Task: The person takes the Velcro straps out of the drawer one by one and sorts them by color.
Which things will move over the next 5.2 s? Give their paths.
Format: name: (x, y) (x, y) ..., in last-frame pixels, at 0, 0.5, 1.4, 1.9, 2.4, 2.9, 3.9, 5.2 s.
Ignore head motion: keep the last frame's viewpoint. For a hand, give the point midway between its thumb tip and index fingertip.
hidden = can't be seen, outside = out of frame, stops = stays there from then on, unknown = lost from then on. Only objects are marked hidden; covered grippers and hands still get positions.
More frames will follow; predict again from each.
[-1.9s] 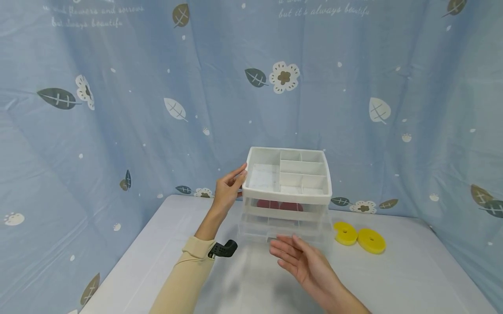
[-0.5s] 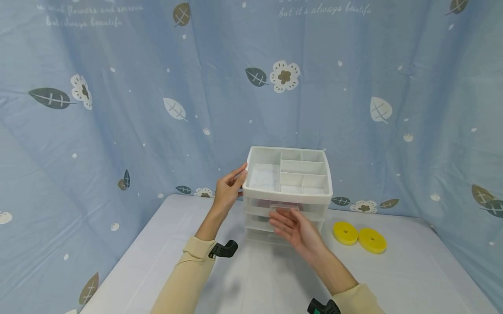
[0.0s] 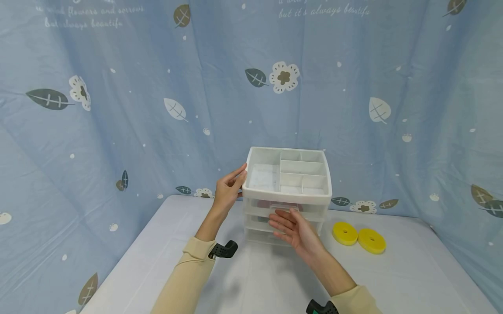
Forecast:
clear plastic drawer: (284, 224) (284, 224) (283, 225) (283, 225) (283, 225) (283, 230) (282, 242) (281, 245)
right hand: (282, 211) (281, 219) (287, 226) (287, 225) (287, 227) (288, 237) (285, 257) (280, 269)

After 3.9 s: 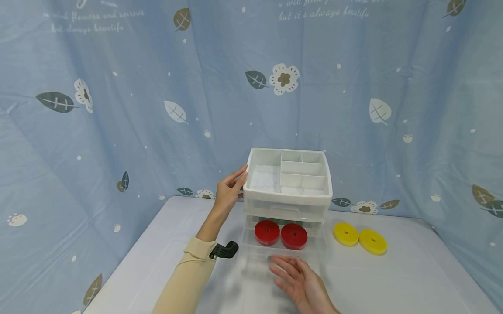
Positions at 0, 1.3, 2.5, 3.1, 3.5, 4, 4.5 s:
red Velcro strap roll: (294, 235) (294, 235) (294, 235) (289, 244) stops
right hand: (286, 258) (281, 270) (282, 233) (282, 243) (281, 245) stops

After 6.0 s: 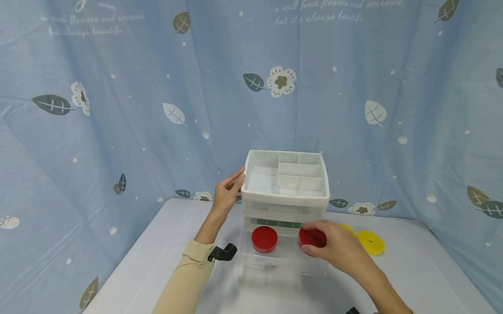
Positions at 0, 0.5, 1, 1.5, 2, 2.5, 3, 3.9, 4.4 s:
red Velcro strap roll: (312, 238) (343, 239) (350, 253) (346, 256) stops
right hand: (302, 242) (335, 240) (343, 254) (339, 258) (340, 259) (339, 260) (339, 261) (331, 245) (302, 234)

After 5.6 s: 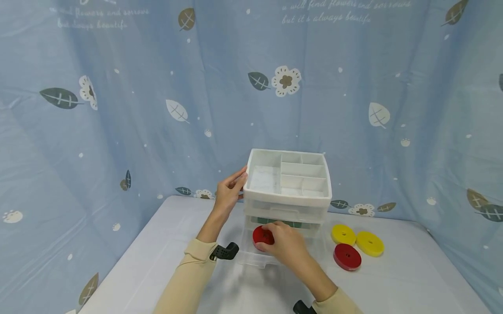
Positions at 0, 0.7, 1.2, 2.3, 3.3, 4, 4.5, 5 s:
red Velcro strap roll: (265, 237) (265, 238) (266, 238) (267, 238) (288, 235) (336, 236) (367, 245) (377, 260)
right hand: (257, 240) (255, 241) (255, 242) (257, 243) (278, 242) (326, 241) (360, 249) (370, 264)

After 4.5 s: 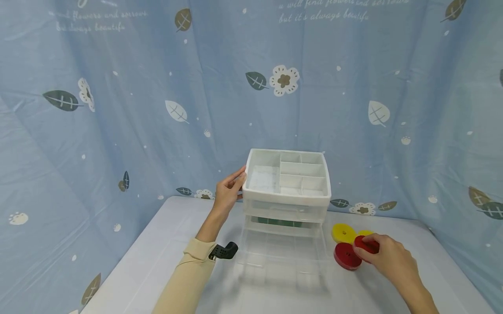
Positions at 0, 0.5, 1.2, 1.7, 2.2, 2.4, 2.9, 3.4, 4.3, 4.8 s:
red Velcro strap roll: (367, 246) (377, 261) stops
right hand: (361, 249) (371, 265) (368, 262) (369, 263) (369, 263) (368, 263) (360, 251) (322, 255) (280, 282) (281, 274)

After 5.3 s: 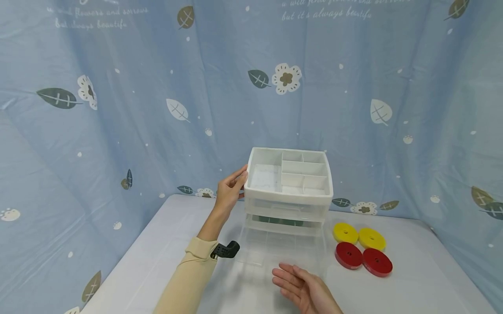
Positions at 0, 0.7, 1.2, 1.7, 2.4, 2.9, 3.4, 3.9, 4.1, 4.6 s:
clear plastic drawer: (284, 246) (283, 244) (284, 234) (285, 228) stops
right hand: (284, 268) (285, 261) (283, 243) (284, 230) (285, 230) (282, 240) (284, 241) (284, 241) (284, 242) (283, 258)

